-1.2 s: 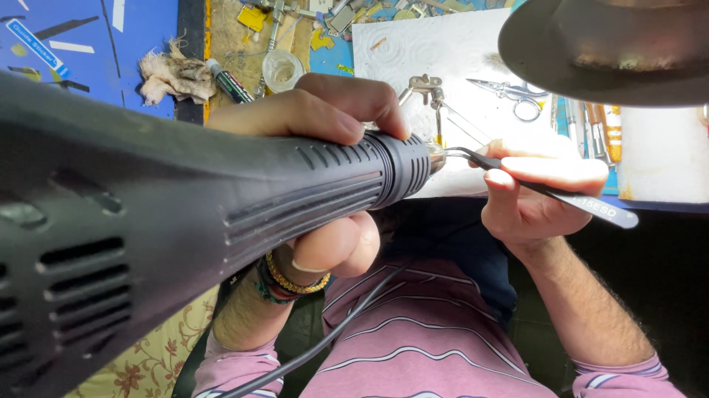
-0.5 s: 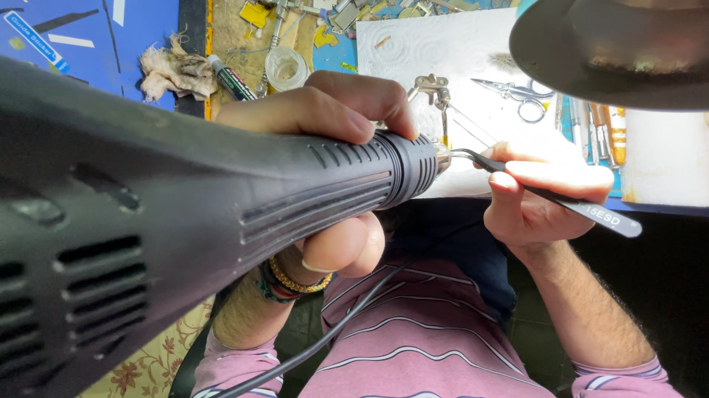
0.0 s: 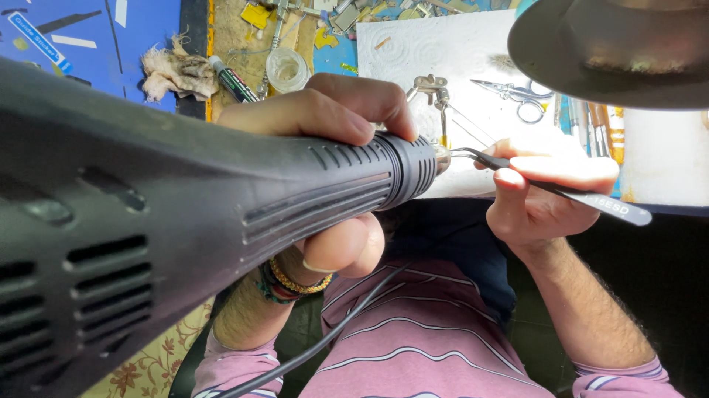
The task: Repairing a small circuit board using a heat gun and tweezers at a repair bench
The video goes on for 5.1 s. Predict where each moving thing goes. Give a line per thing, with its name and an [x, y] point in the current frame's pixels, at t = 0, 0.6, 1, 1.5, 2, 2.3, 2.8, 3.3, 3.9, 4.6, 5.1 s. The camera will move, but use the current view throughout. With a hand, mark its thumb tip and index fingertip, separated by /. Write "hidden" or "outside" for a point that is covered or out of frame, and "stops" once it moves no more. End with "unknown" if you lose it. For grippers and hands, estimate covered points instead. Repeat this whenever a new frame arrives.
black heat gun: [203, 200] [205, 194] [207, 196] [209, 194] [205, 196] [208, 193] [204, 192] [205, 193] [201, 194] [209, 182] [208, 186]
left hand: [384, 214]/[350, 148] [385, 212]/[348, 141] [375, 212]/[349, 142] [390, 214]/[349, 143] [381, 211]/[349, 142] [388, 213]/[348, 140] [381, 220]/[349, 139] [379, 214]/[351, 134] [373, 215]/[345, 142] [359, 240]/[350, 132] [383, 223]/[349, 137]

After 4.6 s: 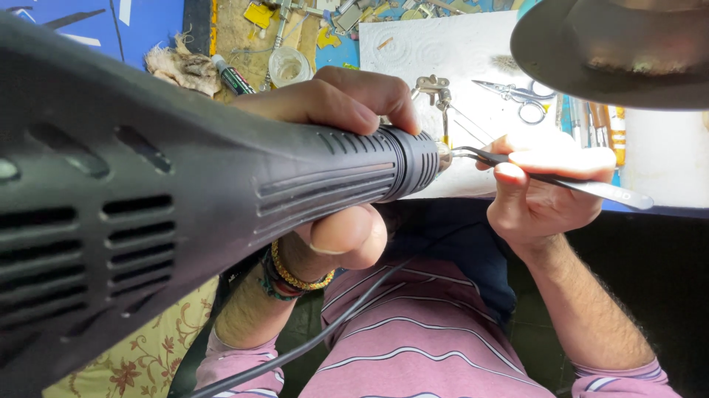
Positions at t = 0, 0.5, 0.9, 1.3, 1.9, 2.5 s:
black heat gun: [217, 177] [216, 182] [214, 185] [215, 188] [225, 178] [186, 198]
black curved tweezers: [553, 179] [551, 179] [552, 180] [554, 179] [617, 170] [573, 144]
left hand: [366, 236]/[356, 130] [389, 219]/[355, 134] [382, 227]/[354, 136] [356, 253]/[353, 135] [371, 221]/[362, 137] [306, 243]/[316, 236]
right hand: [506, 161]/[543, 152] [503, 162]/[538, 153] [506, 161]/[536, 153] [512, 163]/[547, 159] [583, 160]/[635, 157] [532, 141]/[576, 137]

